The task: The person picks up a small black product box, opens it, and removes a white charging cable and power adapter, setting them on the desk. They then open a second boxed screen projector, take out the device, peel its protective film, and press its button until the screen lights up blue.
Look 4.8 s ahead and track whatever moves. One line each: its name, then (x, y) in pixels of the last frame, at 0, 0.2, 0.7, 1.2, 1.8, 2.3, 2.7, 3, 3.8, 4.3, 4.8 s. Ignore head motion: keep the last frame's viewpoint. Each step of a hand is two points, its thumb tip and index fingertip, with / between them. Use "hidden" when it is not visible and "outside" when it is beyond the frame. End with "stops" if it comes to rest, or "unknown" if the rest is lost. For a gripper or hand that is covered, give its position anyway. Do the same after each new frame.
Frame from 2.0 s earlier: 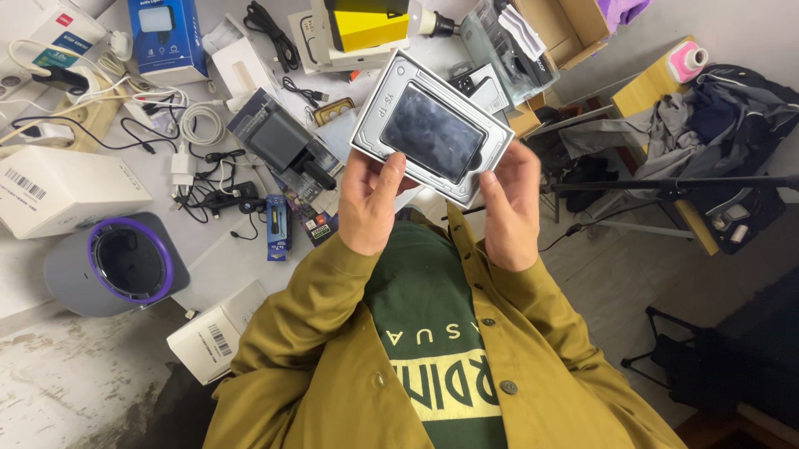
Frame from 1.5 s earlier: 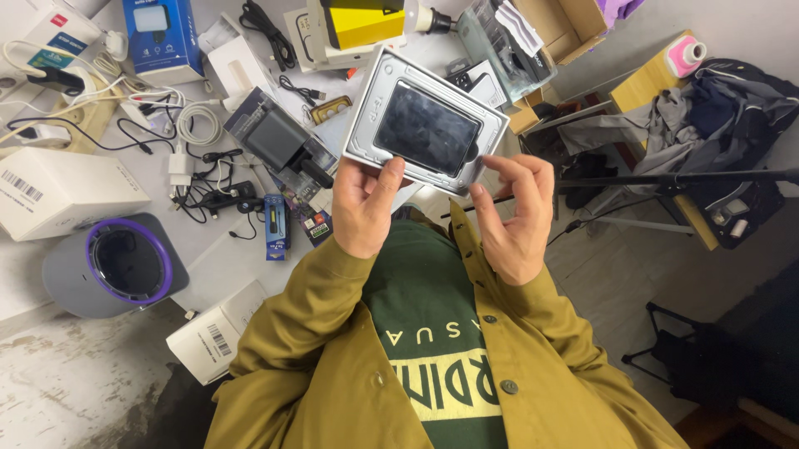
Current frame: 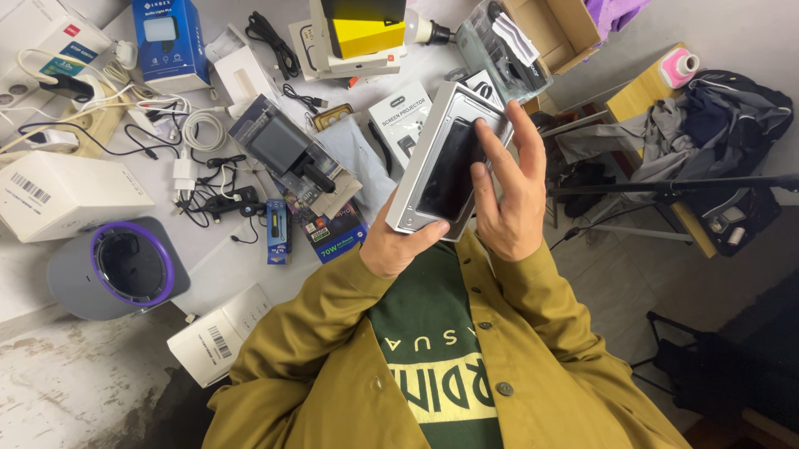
white inner box tray: (447, 160) (448, 163) (447, 170) (444, 167) (443, 156) (434, 154) (400, 131) (401, 127) (427, 146) (413, 143) (414, 139)
small black screen projector device: (451, 168) (457, 173) (460, 181) (460, 180) (464, 177) (465, 171) (500, 150) (524, 145) (506, 147) (448, 145) (440, 141)
left hand: (443, 227)/(440, 177) (445, 231)/(440, 170) (447, 230)/(442, 174) (445, 227)/(441, 171) (437, 219)/(425, 165) (432, 215)/(419, 161) (404, 195)/(397, 157) (399, 188)/(392, 150) (406, 162)/(408, 152) (402, 176)/(380, 143) (400, 176)/(371, 143)
right hand: (482, 167)/(480, 127) (476, 168)/(484, 128) (476, 162)/(489, 141) (477, 160)/(489, 143) (493, 165)/(501, 147) (507, 167)/(512, 139) (540, 156)/(539, 138) (559, 159)/(558, 140) (538, 165)/(539, 151) (476, 165)/(482, 154) (480, 145)/(477, 128)

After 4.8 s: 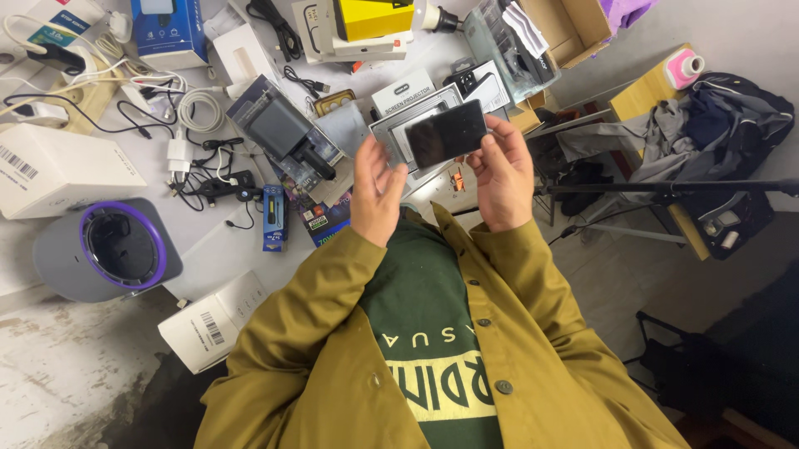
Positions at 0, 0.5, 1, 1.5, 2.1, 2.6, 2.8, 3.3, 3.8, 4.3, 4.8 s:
small black screen projector device: (446, 133) (450, 158) (455, 166) (465, 183) (451, 162) (443, 163) (440, 166) (438, 174) (438, 176) (435, 175) (405, 169)
left hand: (403, 168)/(374, 133) (426, 182)/(435, 163) (428, 189)/(440, 165) (432, 204)/(440, 176) (449, 212)/(417, 142) (436, 201)/(410, 162) (439, 198)/(416, 167) (446, 199)/(425, 168) (444, 198)/(423, 174) (440, 196)/(419, 173) (361, 133)/(381, 119)
right hand: (487, 139)/(484, 121) (456, 163)/(472, 121) (499, 145)/(491, 133) (515, 188)/(501, 162) (506, 145)/(489, 141) (472, 155)/(447, 160) (465, 159)/(442, 164) (449, 165)/(428, 165) (440, 175)/(424, 169) (437, 176)/(418, 167) (467, 191)/(430, 169)

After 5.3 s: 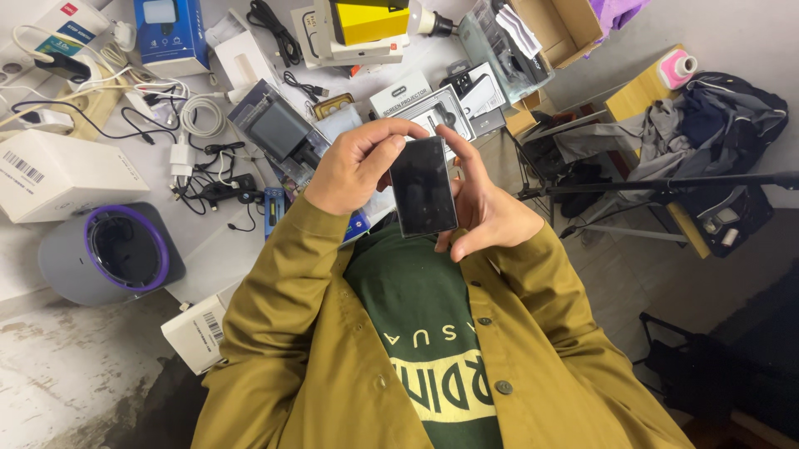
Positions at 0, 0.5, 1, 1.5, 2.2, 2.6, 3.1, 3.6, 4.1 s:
left hand: (402, 138)/(425, 138) (411, 135)/(429, 139) (401, 133)/(427, 147) (404, 132)/(432, 147) stops
right hand: (451, 252)/(442, 130) (431, 245)/(446, 126) (424, 251)/(443, 135) (426, 249)/(447, 133) stops

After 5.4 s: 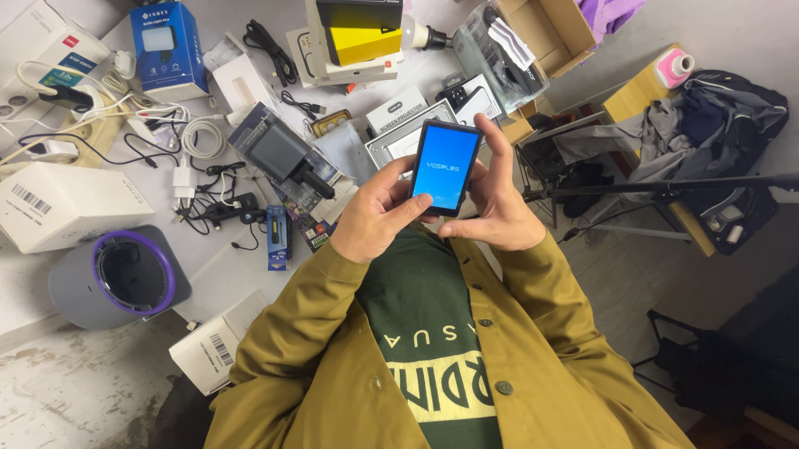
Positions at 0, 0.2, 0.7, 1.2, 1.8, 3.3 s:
small black screen projector device: (444, 167) (446, 166) (446, 171) (431, 170) (417, 146) (413, 150)
small black product box: (361, 14) (361, 14) (361, 14) (361, 14) (361, 14) outside
left hand: (426, 197)/(428, 156) (428, 200)/(428, 159) (431, 204)/(431, 162) (433, 209)/(420, 173) (419, 203)/(397, 169) outside
right hand: (441, 232)/(483, 117) (441, 205)/(477, 120) (473, 157)/(472, 121) (416, 197)/(454, 147) (411, 170)/(438, 120) (449, 189)/(451, 168)

